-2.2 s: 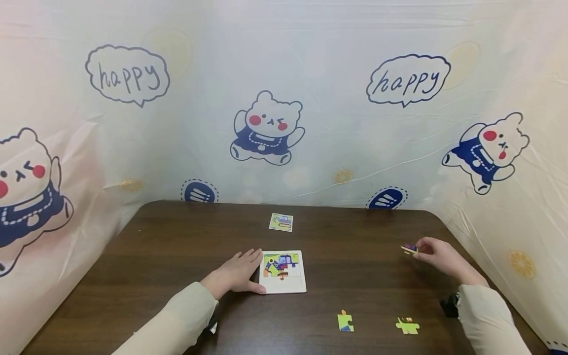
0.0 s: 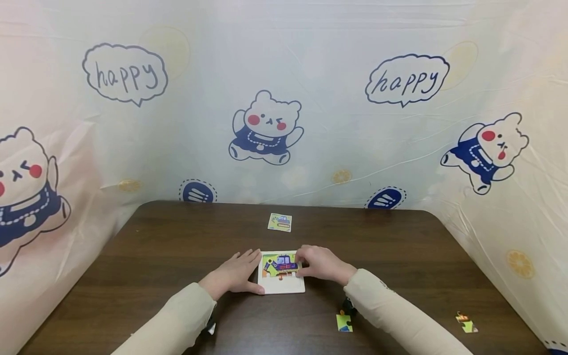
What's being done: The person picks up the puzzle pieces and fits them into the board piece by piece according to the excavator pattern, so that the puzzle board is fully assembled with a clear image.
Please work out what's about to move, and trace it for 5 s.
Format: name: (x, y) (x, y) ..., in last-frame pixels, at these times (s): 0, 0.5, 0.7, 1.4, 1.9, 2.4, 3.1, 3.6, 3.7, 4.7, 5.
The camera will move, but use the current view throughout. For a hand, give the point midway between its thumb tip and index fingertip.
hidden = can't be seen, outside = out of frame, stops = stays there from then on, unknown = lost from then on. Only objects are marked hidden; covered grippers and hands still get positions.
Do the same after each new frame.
green puzzle piece with blue patch: (343, 322) (343, 322) (343, 322) (343, 322) (343, 322) (343, 321) (339, 319) (307, 291) (295, 284) (268, 281) (268, 280)
right hand: (287, 272) (284, 276) (284, 277) (298, 281) (329, 310) (343, 327) (338, 322) (305, 294) (293, 287) (264, 282) (262, 284)

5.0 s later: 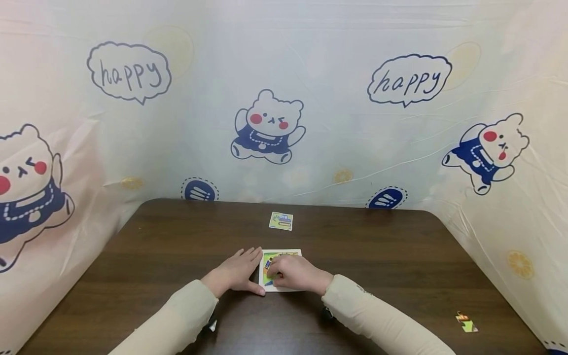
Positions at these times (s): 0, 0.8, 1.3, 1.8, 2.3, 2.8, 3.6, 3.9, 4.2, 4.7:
lime green tabbed puzzle piece: hidden hidden hidden hidden hidden hidden (407, 325) (404, 325) (406, 322) (393, 307)
right hand: (264, 282) (263, 279) (260, 283) (261, 280) (268, 279) (317, 270) (388, 296) (399, 319) (401, 324) (388, 309)

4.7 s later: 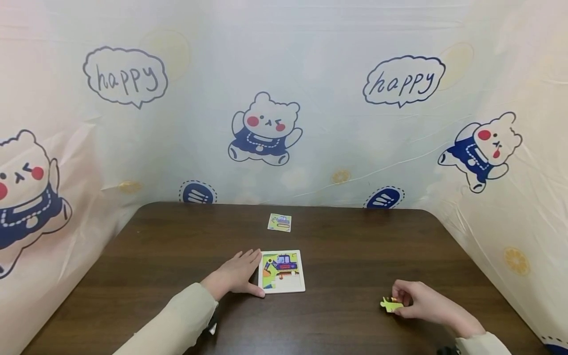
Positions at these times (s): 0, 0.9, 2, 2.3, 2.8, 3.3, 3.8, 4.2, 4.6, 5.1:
lime green tabbed puzzle piece: (391, 306) (325, 275) (280, 281) stops
right hand: (387, 308) (320, 279) (277, 283) (276, 284) (275, 284) (275, 285) (281, 275) (318, 262) (373, 262) (422, 282)

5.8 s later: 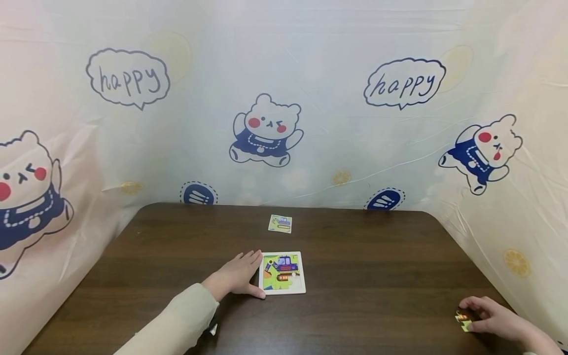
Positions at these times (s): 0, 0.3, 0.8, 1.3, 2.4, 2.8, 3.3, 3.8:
green puzzle piece with orange stripe: (464, 321) (464, 320) (465, 317) (443, 303) (327, 271) (301, 279) (295, 280) (294, 281)
right hand: (457, 319) (463, 323) (465, 319) (444, 304) (324, 269) (299, 276) (293, 277) (292, 278)

